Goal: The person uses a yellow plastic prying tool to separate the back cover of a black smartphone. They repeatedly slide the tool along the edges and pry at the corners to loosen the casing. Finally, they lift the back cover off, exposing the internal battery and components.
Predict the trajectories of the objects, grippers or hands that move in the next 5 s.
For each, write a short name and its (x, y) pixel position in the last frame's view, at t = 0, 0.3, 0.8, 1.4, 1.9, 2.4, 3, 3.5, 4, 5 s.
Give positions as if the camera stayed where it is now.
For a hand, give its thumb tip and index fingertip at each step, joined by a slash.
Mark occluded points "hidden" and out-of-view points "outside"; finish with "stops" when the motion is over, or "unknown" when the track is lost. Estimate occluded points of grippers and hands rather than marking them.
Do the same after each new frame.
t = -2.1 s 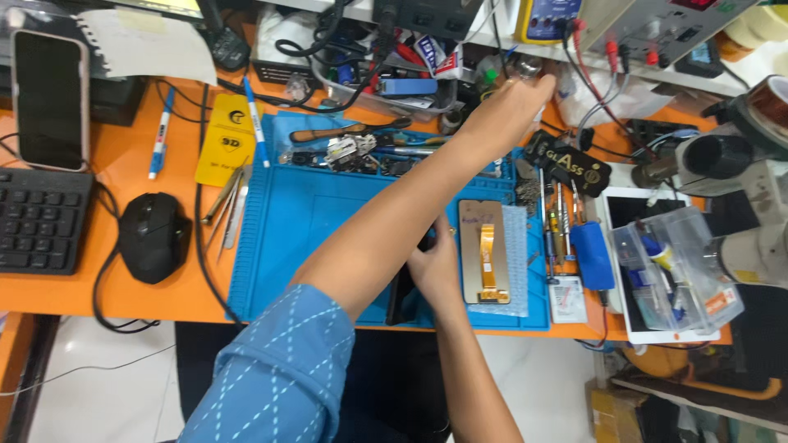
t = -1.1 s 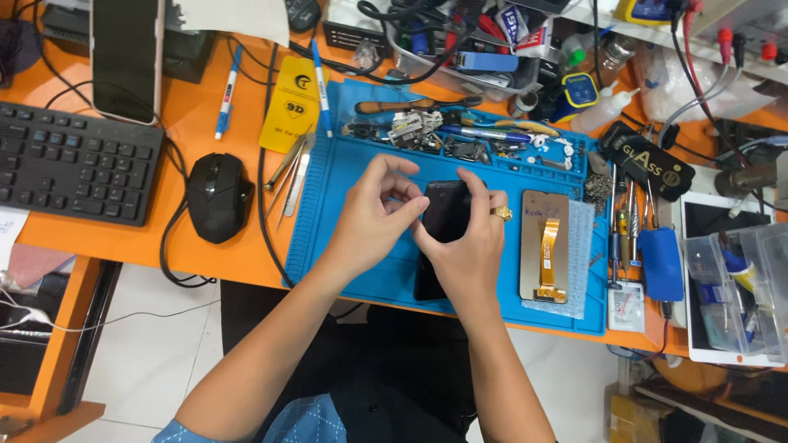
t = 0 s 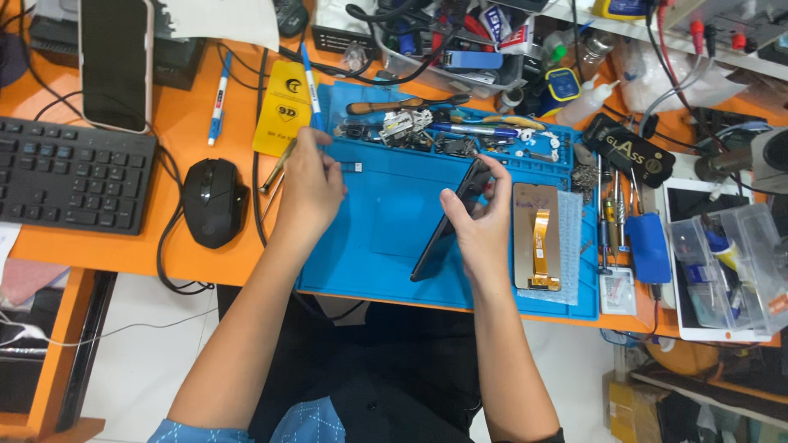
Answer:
black smartphone: (449, 221) (449, 219) (451, 218) (452, 217) (453, 218) (454, 218) (453, 218) (454, 218) (461, 217) (463, 231)
left hand: (330, 166)/(328, 144) (414, 226)/(416, 195) (439, 210)/(476, 173) (444, 211)/(478, 179) (450, 210)/(477, 180) (448, 202)/(473, 180) (446, 203)/(475, 177) (447, 199)/(474, 177) (459, 212)/(497, 189) (422, 244)/(438, 236)
right hand: (443, 192)/(482, 159) (448, 190)/(490, 160) (419, 210)/(480, 168) (428, 214)/(482, 174) (436, 215)/(487, 174) (429, 211)/(484, 172) (426, 212)/(481, 171) (426, 211)/(482, 170) (489, 209)/(503, 192) (481, 200)/(512, 206)

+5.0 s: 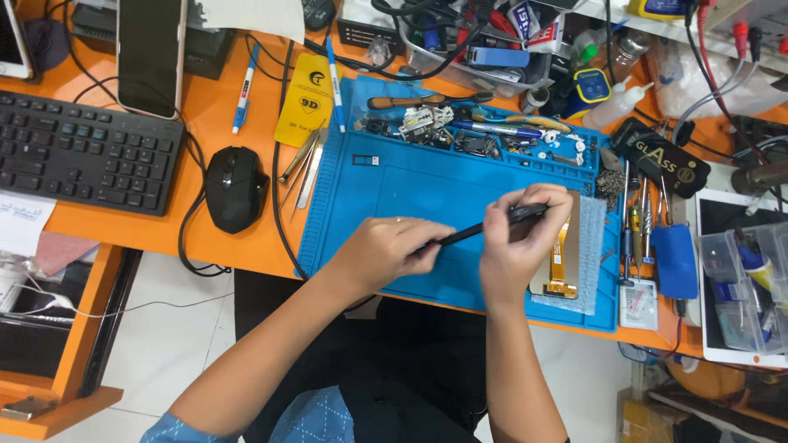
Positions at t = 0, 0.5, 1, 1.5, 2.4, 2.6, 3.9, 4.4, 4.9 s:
black smartphone: (478, 230) (485, 217) (474, 206) (451, 215) (449, 220) (449, 219) (451, 217) (452, 216) (457, 210)
yellow plastic prying card: (307, 101) (309, 97) (299, 97) (384, 145) (458, 155) (453, 141) (421, 170) (420, 154) (417, 137)
left hand: (435, 241)/(452, 234) (319, 116)/(283, 92) (290, 116)/(270, 120) (390, 180)/(393, 163) (444, 186)/(439, 172) (446, 182)/(441, 167) (400, 198)/(391, 197) (402, 186)/(396, 182) (413, 171)/(411, 175)
right hand: (498, 199)/(529, 207) (540, 192)/(539, 192) (511, 183)/(522, 187) (473, 204)/(513, 193) (434, 259)/(446, 190) (438, 261)/(452, 192) (401, 263)/(422, 200) (398, 245)/(430, 193) (401, 236)/(438, 188)

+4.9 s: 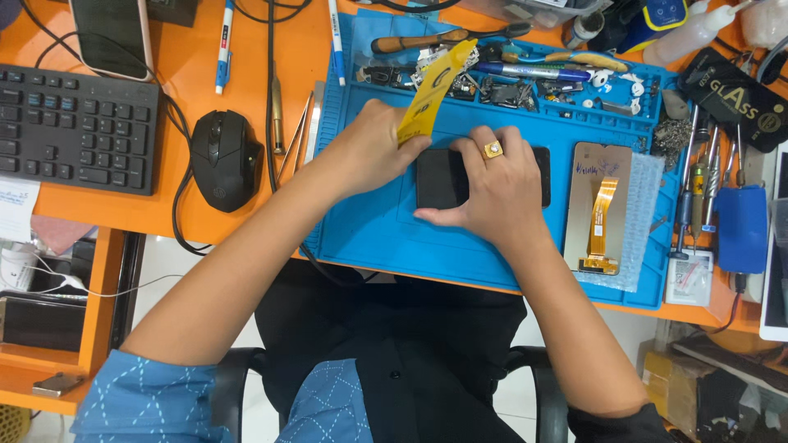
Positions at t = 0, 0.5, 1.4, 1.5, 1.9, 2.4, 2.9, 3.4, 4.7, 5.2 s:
black smartphone: (480, 178) (478, 185) (474, 186) (474, 185) (477, 185) (477, 185) (477, 184) (476, 182) (507, 167) (519, 186)
yellow plastic prying card: (432, 95) (407, 100) (447, 109) (453, 108) (488, 116) (462, 115) (442, 109) (419, 110) (413, 172) (413, 172)
left hand: (428, 133)/(426, 137) (415, 135)/(408, 157) (445, 144)/(436, 125) (445, 145)/(439, 126) (462, 162)/(468, 128) (434, 158)/(416, 136) (429, 151)/(421, 139) (406, 150)/(402, 149) (458, 211)/(465, 183) (503, 191)/(551, 120)
right hand: (415, 209)/(457, 152) (409, 208)/(457, 154) (431, 220)/(461, 158) (432, 218)/(462, 158) (428, 217)/(465, 148) (429, 220)/(469, 158) (429, 220)/(467, 159) (427, 214)/(469, 156) (498, 202)/(609, 110) (481, 192)/(584, 92)

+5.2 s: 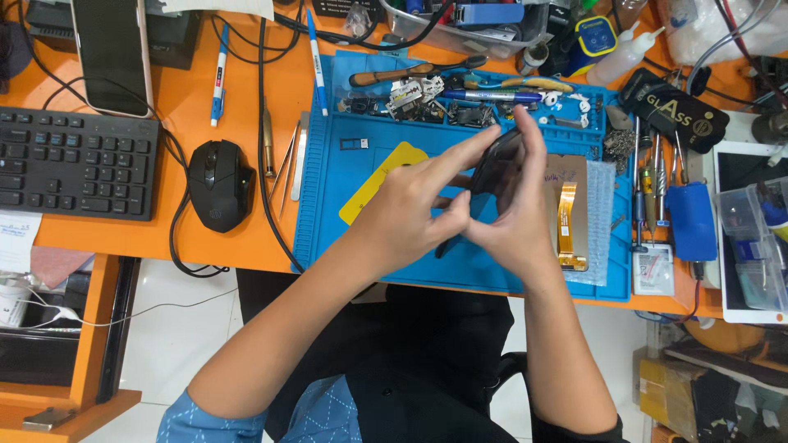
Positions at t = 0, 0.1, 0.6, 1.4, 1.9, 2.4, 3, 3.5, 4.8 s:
black smartphone: (480, 188) (477, 191) (472, 187) (463, 194) (470, 190) (486, 177) (490, 182) (491, 185) (484, 181)
left hand: (466, 193)/(498, 129) (458, 186)/(497, 125) (451, 183)/(476, 140) (422, 197)/(432, 189) (418, 193)/(442, 162) (424, 204)/(447, 177) (426, 218)/(435, 211) (427, 226)/(430, 223) (476, 179)/(494, 169)
right hand: (450, 198)/(525, 107) (449, 203)/(519, 110) (435, 214)/(491, 118) (445, 222)/(454, 155) (464, 211)/(434, 148) (524, 134)/(523, 129) (515, 143)/(530, 138) (509, 154)/(532, 144) (509, 170)/(522, 150)

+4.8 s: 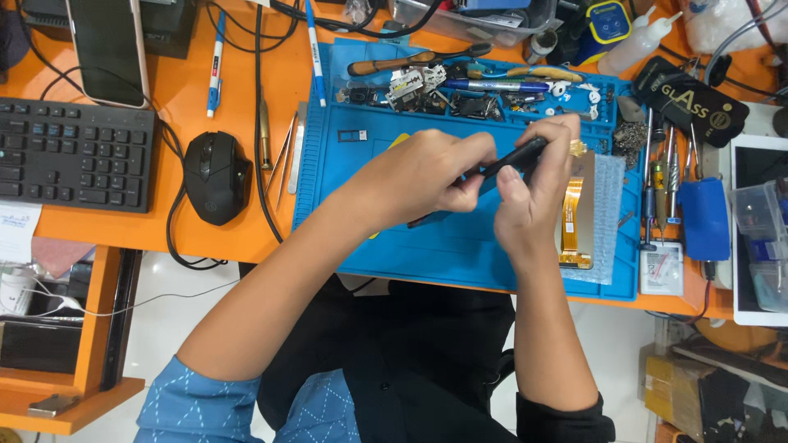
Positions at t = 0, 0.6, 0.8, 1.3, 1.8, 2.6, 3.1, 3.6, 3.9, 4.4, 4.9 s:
black smartphone: (483, 176) (502, 163) (506, 172) (509, 178) (496, 186) (494, 189) (516, 180) (477, 187) (485, 183) (461, 172) (458, 177)
yellow plastic prying card: (388, 176) (388, 176) (388, 176) (388, 176) (388, 176) (388, 176) (383, 178) (386, 180) (381, 161) (411, 95) (465, 96)
left hand: (474, 174)/(493, 164) (508, 150)/(515, 132) (476, 181)/(525, 157) (442, 218)/(469, 192) (443, 222)/(478, 180) (432, 210)/(441, 209) (411, 198)/(383, 159) (390, 216)/(363, 178) (384, 182)/(367, 174) (415, 145)/(414, 136) (453, 131)/(453, 127)
right hand: (508, 165)/(523, 143) (514, 149)/(530, 139) (518, 148)/(554, 138) (545, 145)/(557, 135) (545, 149)/(538, 150) (528, 153)/(543, 150) (539, 146)/(566, 141) (487, 151)/(513, 143) (500, 150)/(525, 140) (468, 142)/(520, 127) (451, 221)/(461, 145)

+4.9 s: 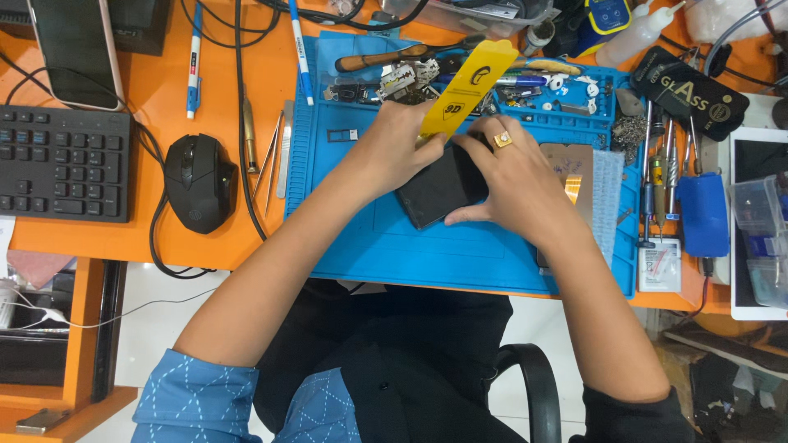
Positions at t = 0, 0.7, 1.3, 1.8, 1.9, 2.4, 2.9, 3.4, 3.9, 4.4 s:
black smartphone: (456, 176) (456, 178) (454, 179) (451, 179) (451, 179) (451, 180) (451, 178) (453, 188) stops
yellow plastic prying card: (464, 94) (480, 106) (460, 123) (442, 117) (442, 121) (418, 122) (393, 124) (395, 126) (403, 146) (341, 152)
left hand: (450, 129)/(450, 124) (445, 143)/(445, 133) (428, 154)/(428, 147) (422, 159)/(420, 150) (418, 163)/(416, 155) (404, 156)/(398, 159) (390, 161)/(387, 183) (385, 159)/(385, 172) (386, 178)/(385, 183) (374, 196)/(369, 202)
right hand: (449, 221)/(459, 142) (444, 221)/(466, 143) (437, 226)/(461, 144) (440, 221)/(459, 145) (439, 220)/(457, 145) (438, 220)/(458, 145) (435, 219)/(458, 145) (426, 228)/(465, 160) (417, 228)/(464, 162) (418, 228)/(437, 160)

